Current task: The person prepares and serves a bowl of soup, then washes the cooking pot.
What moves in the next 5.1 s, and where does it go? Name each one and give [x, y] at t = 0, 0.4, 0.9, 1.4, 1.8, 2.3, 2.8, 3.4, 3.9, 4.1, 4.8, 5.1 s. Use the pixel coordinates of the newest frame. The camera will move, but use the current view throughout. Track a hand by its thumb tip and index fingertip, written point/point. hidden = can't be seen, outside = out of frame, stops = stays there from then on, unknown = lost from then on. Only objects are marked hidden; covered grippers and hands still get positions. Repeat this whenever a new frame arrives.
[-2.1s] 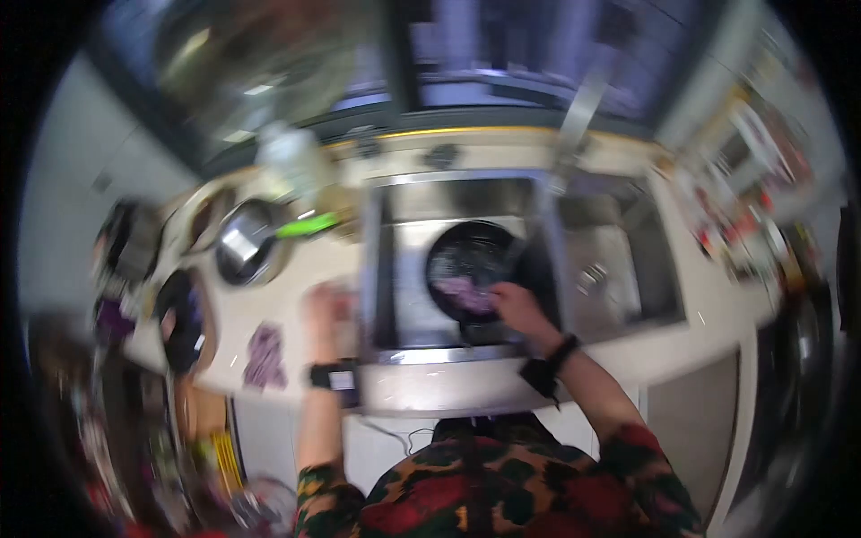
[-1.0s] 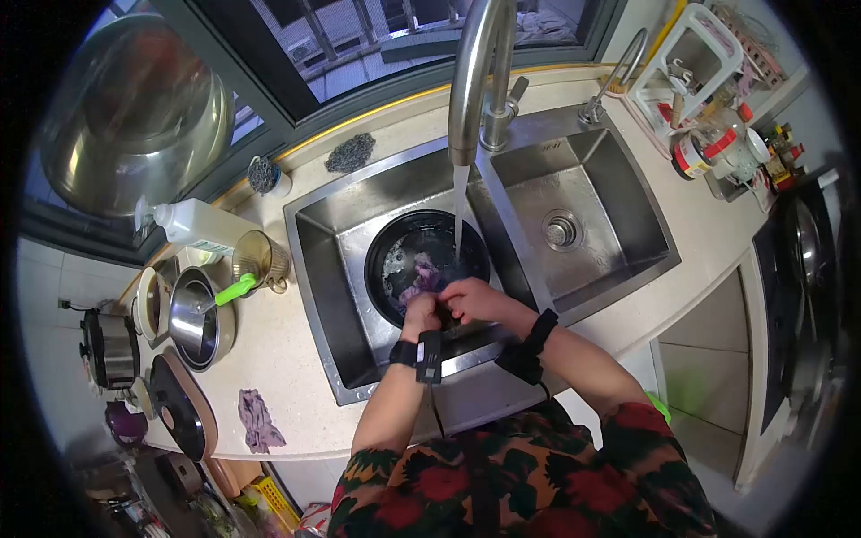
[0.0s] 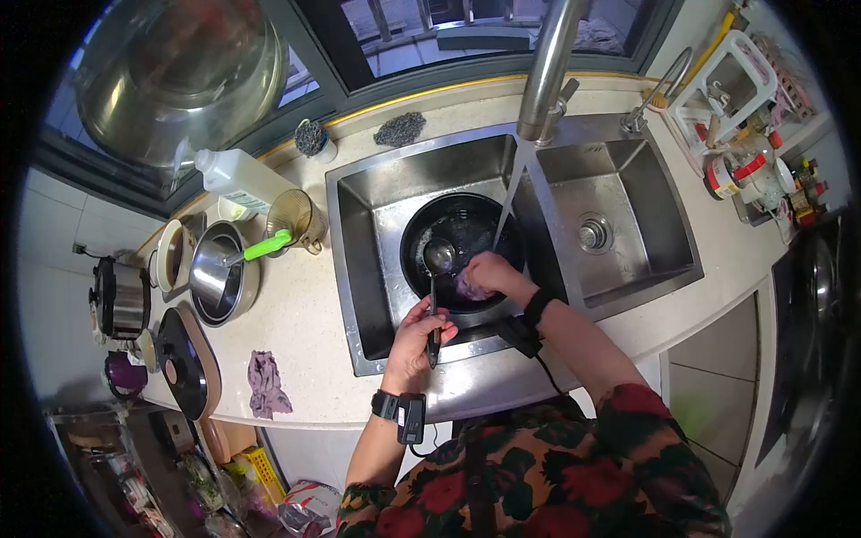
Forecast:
steel ladle with black handle: [435, 286] [472, 296] [458, 291] [463, 301] [460, 282] [470, 282] [479, 280] hidden hidden hidden [434, 298] [316, 345]
wet purple dishcloth: [471, 284] [476, 259] [462, 262] [457, 257] [470, 250] [475, 252] [476, 270] [486, 269] [481, 264] [479, 262] [472, 256] [472, 256]
left hand: [442, 316]/[435, 296] [481, 327]/[478, 299] [451, 324]/[454, 303] [449, 346]/[458, 321] [452, 330]/[456, 300] [471, 311]/[463, 283] [481, 291]/[485, 285] [485, 300]/[482, 286] [478, 326]/[481, 297] [464, 321]/[473, 312] [451, 327]/[437, 308] [350, 384]/[348, 358]
right hand: [468, 278]/[470, 276] [477, 253]/[474, 244] [469, 268]/[463, 258] [467, 263]/[460, 254] [474, 258]/[470, 244] [484, 252]/[474, 244] [479, 268]/[476, 264] [488, 261]/[483, 236] [499, 256]/[485, 247] [504, 236]/[490, 222] [500, 260]/[493, 248] [487, 259]/[481, 252]

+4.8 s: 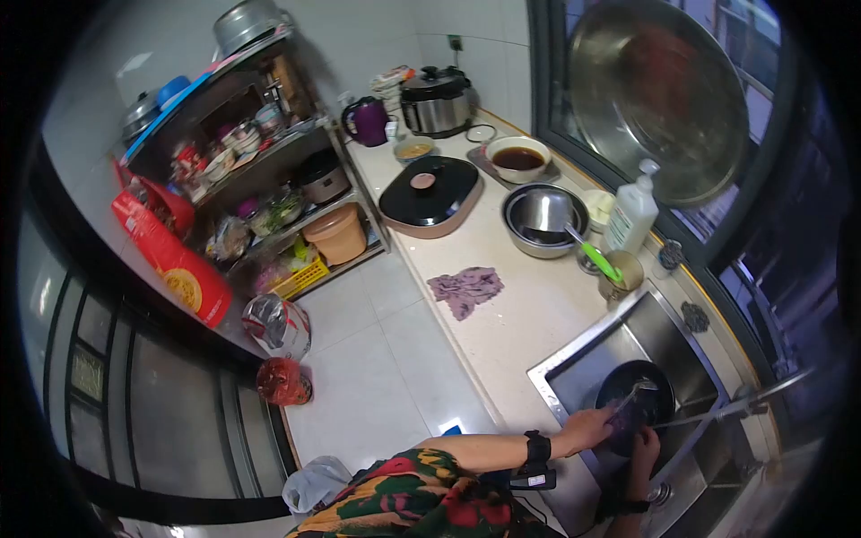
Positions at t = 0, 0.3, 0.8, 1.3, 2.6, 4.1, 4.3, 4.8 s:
steel ladle with black handle: [623, 405] [573, 336] [284, 223] [220, 184] hidden hidden hidden hidden
mottled purple rag: [465, 289] [465, 289] [465, 289] [465, 289] [465, 289] [514, 285] [514, 293] [514, 293]
left hand: [609, 426]/[612, 410] [552, 374]/[565, 364] [290, 240]/[294, 234] [225, 190]/[226, 188] [289, 157]/[292, 152] [505, 290]/[518, 275] [600, 386]/[613, 371] [608, 432]/[603, 432]
right hand: [638, 436]/[642, 427] [637, 426]/[640, 419] [508, 315]/[512, 305] [355, 207]/[356, 202] [340, 260]/[349, 258] [665, 447]/[669, 444] [656, 443]/[655, 441] [731, 429]/[740, 428]

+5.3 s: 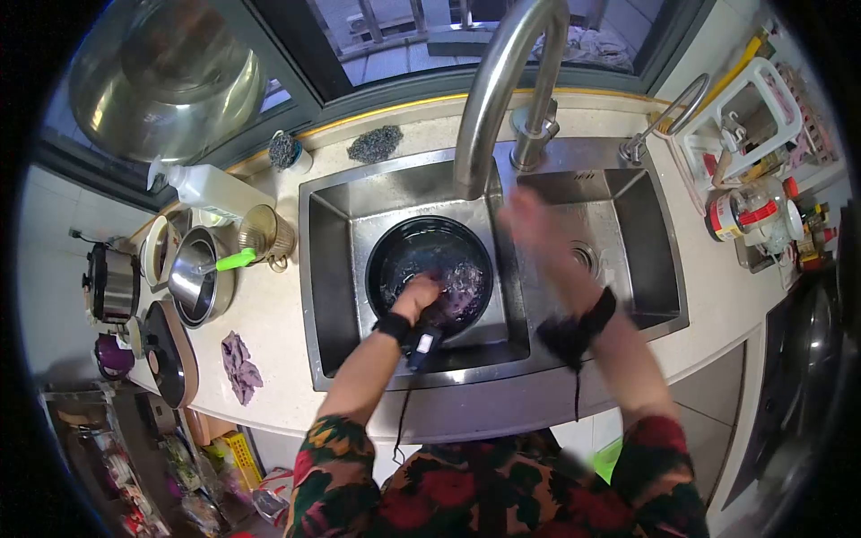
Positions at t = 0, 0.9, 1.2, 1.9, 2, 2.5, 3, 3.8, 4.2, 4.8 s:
wet purple dishcloth: [455, 288] [389, 282] [400, 257] [449, 258] [436, 254] [461, 270] [407, 303] [425, 309] [426, 240] [444, 295]
left hand: [442, 286]/[441, 281] [387, 293]/[392, 272] [385, 302]/[391, 270] [388, 221]/[410, 223] [405, 232]/[406, 227] [470, 298]/[474, 305] [374, 290]/[371, 273] stops
right hand: [502, 207]/[503, 201] [479, 287]/[486, 245] [483, 294]/[490, 247] [486, 285]/[486, 257] [486, 285]/[486, 256] [489, 281]/[490, 249] [443, 289]/[444, 270] [441, 323]/[444, 320] [443, 253]/[434, 237] [464, 309]/[469, 305]

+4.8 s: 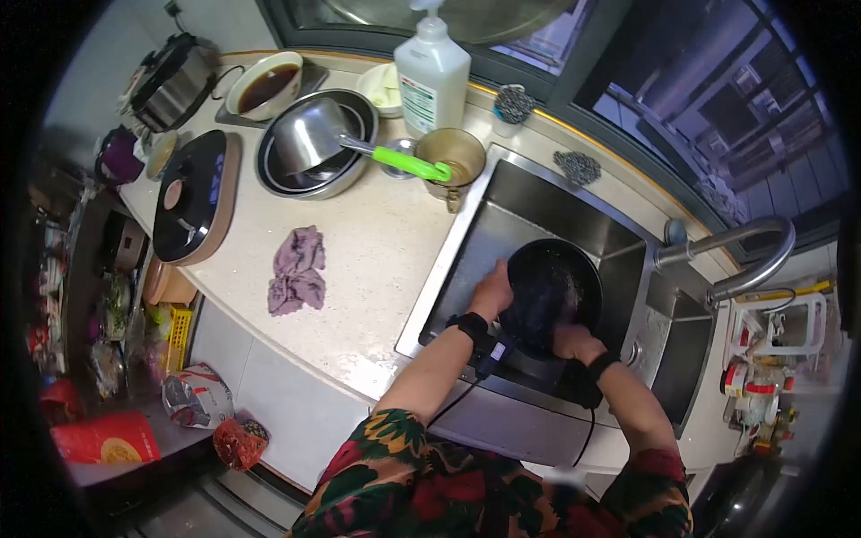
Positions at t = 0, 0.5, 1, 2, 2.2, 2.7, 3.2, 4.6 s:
steel scoop with green handle: [338, 140] [338, 140] [327, 123] [327, 122] [324, 135] [333, 144] stops
clear plastic bowl: hidden hidden [287, 154] [221, 143] [204, 176] [205, 292] [99, 345] [43, 315]
left hand: [503, 284]/[502, 262] [432, 266]/[431, 268] [277, 185]/[267, 188] [223, 180]/[215, 176] [211, 224]/[203, 219] [212, 339]/[198, 324] [126, 368]/[97, 350] [49, 332]/[44, 332]
right hand: [556, 342]/[556, 340] [472, 236]/[464, 207] [380, 161]/[386, 150] [360, 175]/[366, 163] [368, 191]/[365, 152] [258, 311]/[253, 286] [110, 352]/[104, 336] [44, 311]/[43, 300]

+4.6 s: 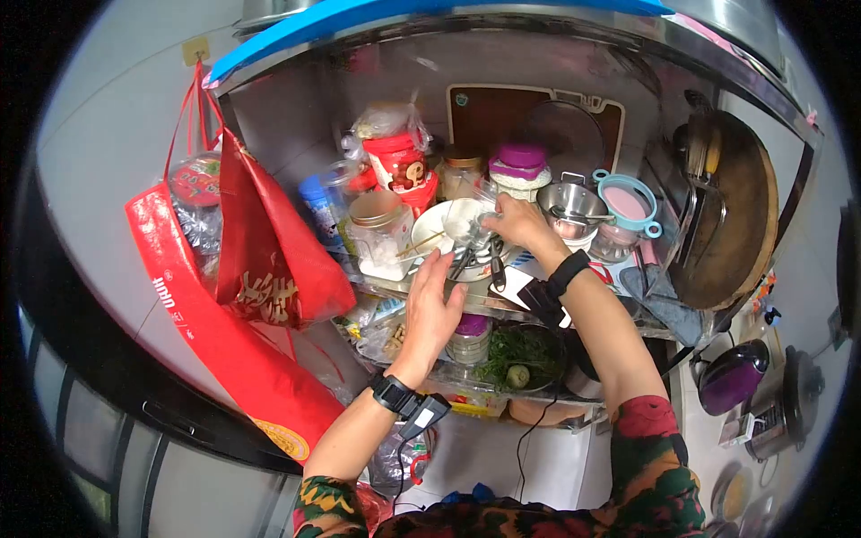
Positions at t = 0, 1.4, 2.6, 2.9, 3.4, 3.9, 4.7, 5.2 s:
left hand: [460, 286]/[450, 254] outside/[595, 534] unknown
right hand: [483, 220]/[503, 209] outside unknown

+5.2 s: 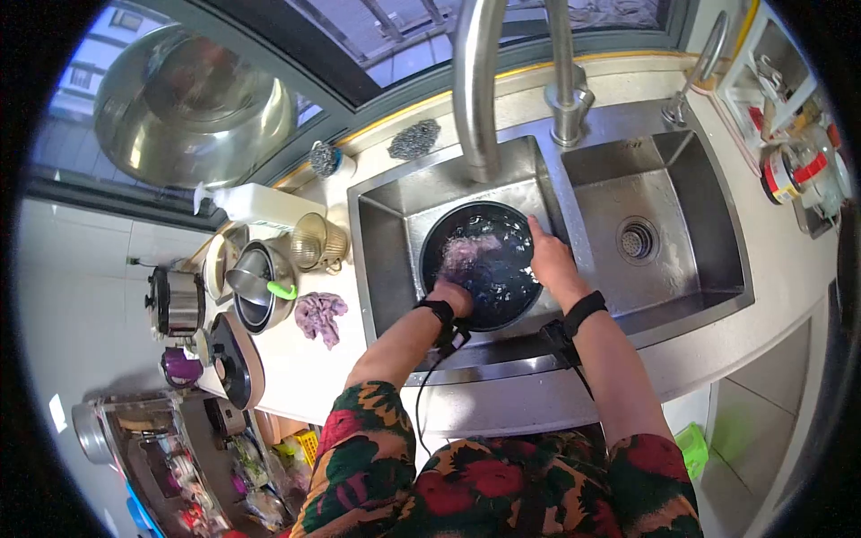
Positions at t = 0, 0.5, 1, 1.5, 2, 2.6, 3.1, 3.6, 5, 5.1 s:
black cooking pot: [482, 266] [478, 274] [479, 273] [481, 273] [474, 292] outside hidden hidden hidden hidden
wet purple dishcloth: [464, 258] [492, 279] [492, 279] [492, 279] [492, 279] [492, 279] hidden hidden hidden hidden
ribbed amber glass mug: [319, 243] [319, 243] [315, 243] [344, 299] [363, 337] outside outside outside outside outside
left hand: [466, 305]/[462, 303] [472, 286]/[467, 288] [336, 253]/[339, 258] [361, 331]/[366, 338] [375, 382]/[366, 370] outside outside outside outside outside
right hand: [542, 245]/[534, 215] [541, 250]/[528, 214] [542, 248]/[531, 213] [542, 244]/[530, 210] [520, 272]/[513, 234] outside outside outside unknown

